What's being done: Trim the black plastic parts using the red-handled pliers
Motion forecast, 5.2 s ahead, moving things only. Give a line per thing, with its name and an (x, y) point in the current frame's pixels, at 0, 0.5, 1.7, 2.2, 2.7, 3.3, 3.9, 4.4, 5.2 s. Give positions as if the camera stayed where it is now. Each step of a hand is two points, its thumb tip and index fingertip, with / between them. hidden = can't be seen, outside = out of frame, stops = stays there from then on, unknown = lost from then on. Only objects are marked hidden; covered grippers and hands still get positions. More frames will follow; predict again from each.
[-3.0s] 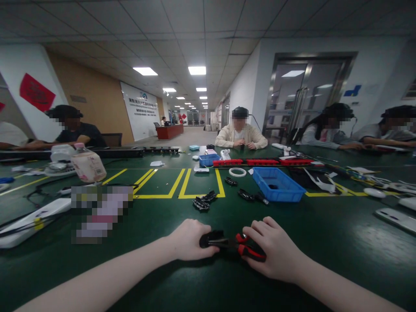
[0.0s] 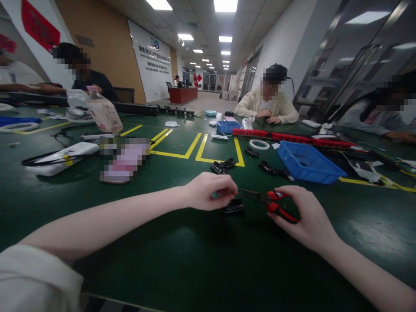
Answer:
red-handled pliers: (270, 201) (279, 197) (250, 199) (251, 201) (252, 200) (252, 203) (254, 202) (254, 202) (265, 199)
left hand: (230, 199)/(234, 198) (231, 226)/(249, 193) (234, 225)/(230, 197) (234, 223)/(242, 190) (236, 229)/(240, 199) (242, 228)/(236, 197) (247, 222)/(234, 201) (246, 227)/(238, 198) (244, 227)/(244, 198)
right hand: (273, 212)/(275, 193) (278, 207)/(277, 190) (246, 199)/(246, 192) (246, 202)/(251, 198) (252, 191)/(252, 197) (250, 192)/(253, 198) (254, 192)/(255, 198) (254, 192)/(256, 200) (264, 190)/(259, 186)

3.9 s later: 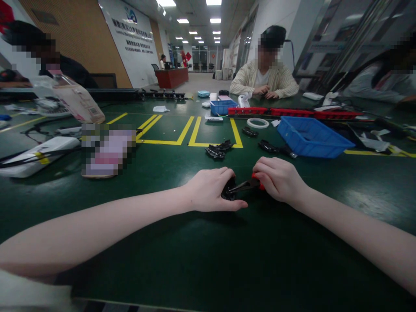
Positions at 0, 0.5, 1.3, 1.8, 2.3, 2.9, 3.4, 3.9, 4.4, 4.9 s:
red-handled pliers: (255, 184) (255, 184) (266, 179) (269, 175) (271, 179) (264, 189) (267, 193) stops
left hand: (248, 205)/(232, 184) (247, 211)/(237, 181) (244, 210)/(243, 180) (242, 206)/(244, 180) (241, 205)/(243, 180) (239, 205)/(243, 181) (244, 210)/(241, 185) (242, 213)/(239, 191) (241, 214)/(242, 183) (244, 213)/(240, 189)
right hand: (254, 173)/(256, 179) (254, 173)/(256, 181) (265, 170)/(259, 167) (276, 187)/(275, 168) (276, 188)/(277, 167) (273, 200)/(275, 177) (273, 203)/(274, 183) (273, 205)/(274, 185) (273, 205)/(272, 187) (273, 205)/(271, 188)

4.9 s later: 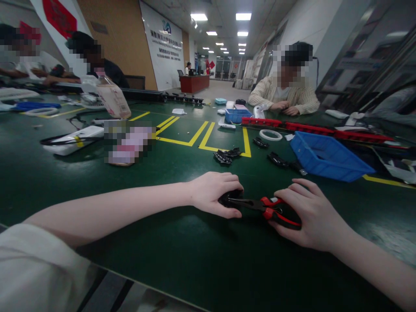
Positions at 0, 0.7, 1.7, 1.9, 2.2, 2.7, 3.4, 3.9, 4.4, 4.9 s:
red-handled pliers: (267, 208) (267, 208) (265, 205) (266, 204) (266, 205) (268, 207) (266, 205) (268, 204) (267, 201) (270, 198)
left hand: (241, 219)/(242, 196) (239, 222)/(241, 197) (238, 219)/(242, 197) (239, 219)/(244, 197) (239, 218)/(244, 198) (238, 220)/(242, 198) (236, 215)/(252, 190) (235, 209)/(255, 188) (233, 206)/(233, 189) (234, 204)/(232, 191)
right hand: (273, 218)/(273, 201) (272, 219)/(273, 202) (271, 215)/(272, 194) (272, 214)/(272, 194) (271, 215)/(271, 197) (275, 215)/(275, 195) (272, 214)/(273, 197) (275, 215)/(277, 196) (274, 211)/(278, 191) (275, 211)/(277, 190)

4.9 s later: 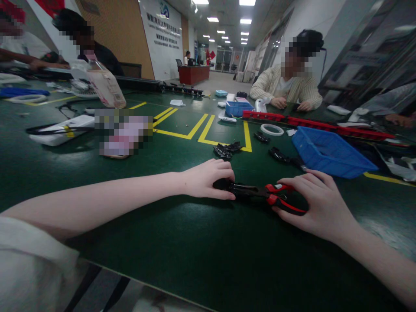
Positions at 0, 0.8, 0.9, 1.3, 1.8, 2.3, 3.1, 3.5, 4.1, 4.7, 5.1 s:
red-handled pliers: (271, 194) (270, 198) (269, 200) (270, 195) (269, 198) (270, 198) (266, 202) (270, 197) (270, 195) (268, 190) (270, 183)
black plastic part: (228, 187) (228, 191) (228, 191) (228, 190) (227, 191) (230, 192) (231, 196) (230, 192) (230, 192) (237, 194) (237, 194)
left hand: (234, 199)/(232, 186) (234, 204)/(228, 191) (234, 204)/(228, 191) (234, 205)/(228, 192) (234, 204)/(229, 191) (234, 203)/(224, 190) (232, 209)/(226, 192) (236, 199)/(222, 195) (233, 205)/(229, 188) (276, 190)/(274, 183) (276, 184)/(278, 180)
right hand: (276, 207)/(278, 185) (273, 212)/(273, 191) (272, 213)/(271, 193) (274, 209)/(275, 189) (273, 210)/(273, 193) (275, 210)/(276, 190) (272, 212)/(272, 193) (277, 208)/(278, 189) (274, 206)/(277, 186) (269, 199)/(279, 177) (281, 188)/(281, 166)

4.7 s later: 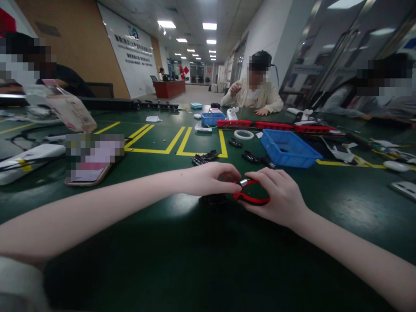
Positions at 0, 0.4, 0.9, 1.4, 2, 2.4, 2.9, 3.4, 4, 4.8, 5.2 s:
red-handled pliers: (239, 191) (239, 185) (237, 189) (241, 192) (238, 192) (242, 190) (244, 196) (241, 199) stops
black plastic part: (213, 199) (213, 199) (213, 199) (213, 199) (213, 199) (213, 199) (208, 199) (198, 201) (198, 200) (201, 197) (204, 197)
left hand: (242, 191)/(243, 184) (243, 185)/(245, 181) (244, 185)/(246, 179) (249, 194)/(246, 184) (225, 165)/(225, 162) (199, 203)/(205, 190) (213, 212)/(210, 196) (207, 212)/(207, 198) (205, 210)/(208, 196) stops
right hand: (243, 199)/(247, 177) (248, 188)/(246, 168) (242, 202)/(247, 163) (248, 200)/(246, 170) (251, 202)/(249, 179) (249, 203)/(249, 177) (249, 209)/(250, 182) (247, 212)/(242, 185) (248, 212)/(244, 190) (246, 213)/(245, 190) (246, 211)/(241, 192)

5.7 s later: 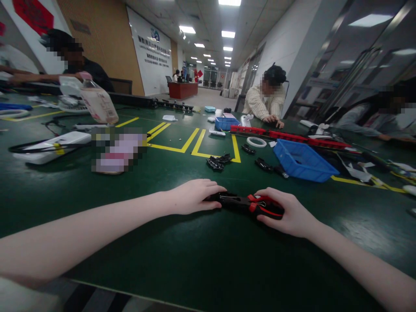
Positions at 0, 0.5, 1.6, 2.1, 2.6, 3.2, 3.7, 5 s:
red-handled pliers: (252, 204) (253, 203) (252, 203) (253, 200) (255, 198) (256, 190) (252, 182) (252, 182)
black plastic part: (220, 198) (221, 199) (220, 198) (221, 197) (219, 198) (224, 199) (225, 201) (222, 206)
left hand: (220, 208)/(227, 194) (220, 207)/(227, 194) (220, 209)/(227, 191) (220, 205)/(222, 197) (219, 209)/(223, 196) (225, 206)/(227, 196) (223, 209)/(227, 195) (223, 226)/(220, 207)
right hand: (258, 217)/(254, 198) (259, 217)/(254, 198) (258, 216)/(253, 199) (260, 213)/(258, 193) (260, 210)/(256, 187) (259, 201)/(260, 182) (242, 199)/(235, 194) (235, 213)/(229, 217)

